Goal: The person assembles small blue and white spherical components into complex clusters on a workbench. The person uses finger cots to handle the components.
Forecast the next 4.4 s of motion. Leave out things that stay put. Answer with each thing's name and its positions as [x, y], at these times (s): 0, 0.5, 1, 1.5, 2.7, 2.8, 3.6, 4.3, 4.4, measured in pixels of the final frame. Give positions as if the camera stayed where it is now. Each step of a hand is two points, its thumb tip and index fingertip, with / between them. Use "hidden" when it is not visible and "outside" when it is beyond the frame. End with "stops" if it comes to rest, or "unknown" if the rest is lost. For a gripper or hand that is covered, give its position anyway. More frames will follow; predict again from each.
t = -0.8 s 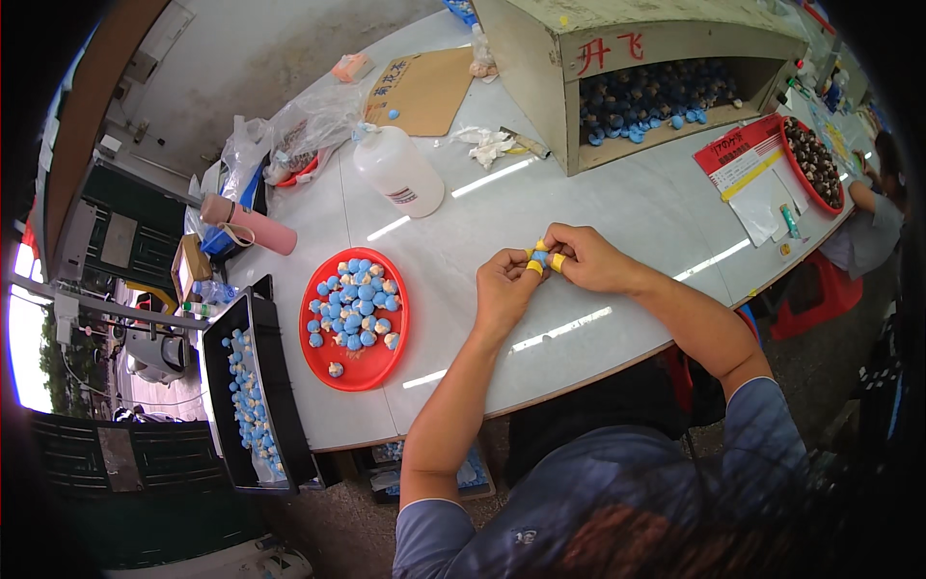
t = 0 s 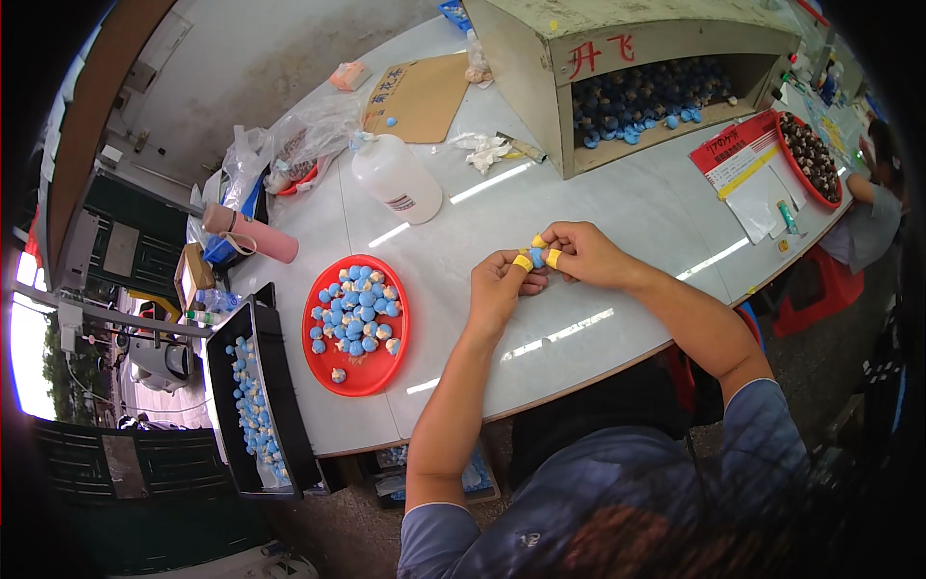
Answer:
blue and cream ball piece: [537, 258] [537, 259] [536, 258] [537, 258] [532, 252] [531, 251] [441, 320] [378, 369] [378, 369]
left hand: [529, 256]/[532, 254] [534, 264]/[535, 256] [533, 263]/[534, 257] [534, 266]/[533, 259] [532, 256]/[527, 250] [533, 253]/[527, 247] [362, 365]/[331, 352] [542, 270]/[551, 269] [566, 267]/[574, 267]
right hand: [549, 256]/[540, 250] [552, 257]/[542, 252] [551, 257]/[542, 253] [554, 261]/[546, 255] [546, 255]/[536, 248] [551, 253]/[538, 245] [588, 133]/[587, 119] [577, 275]/[567, 241] [585, 286]/[570, 251]

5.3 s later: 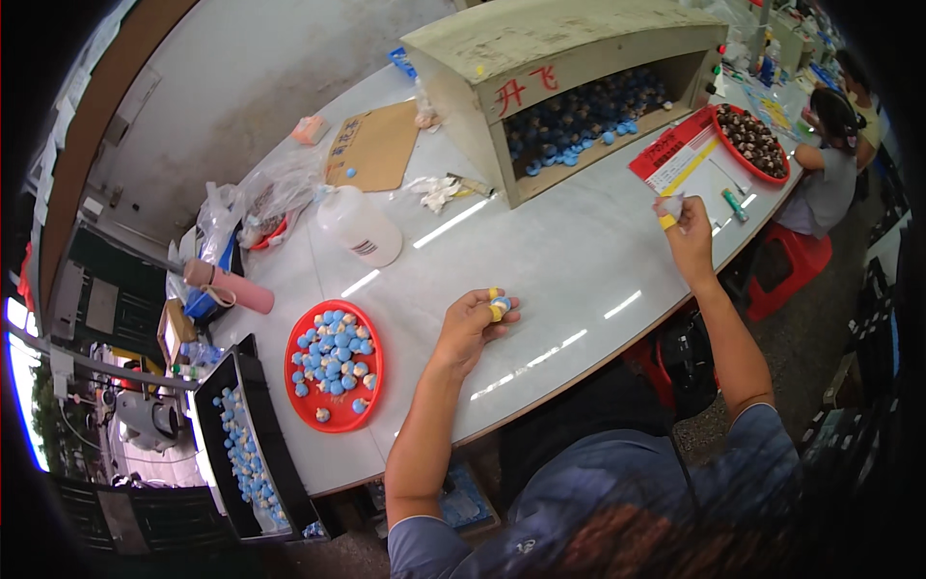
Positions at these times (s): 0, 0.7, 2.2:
small white glue bottle: [670, 208] [537, 288] [532, 311]
right hand: [659, 212]/[670, 204] [524, 296]/[522, 280] [521, 317]/[524, 300]

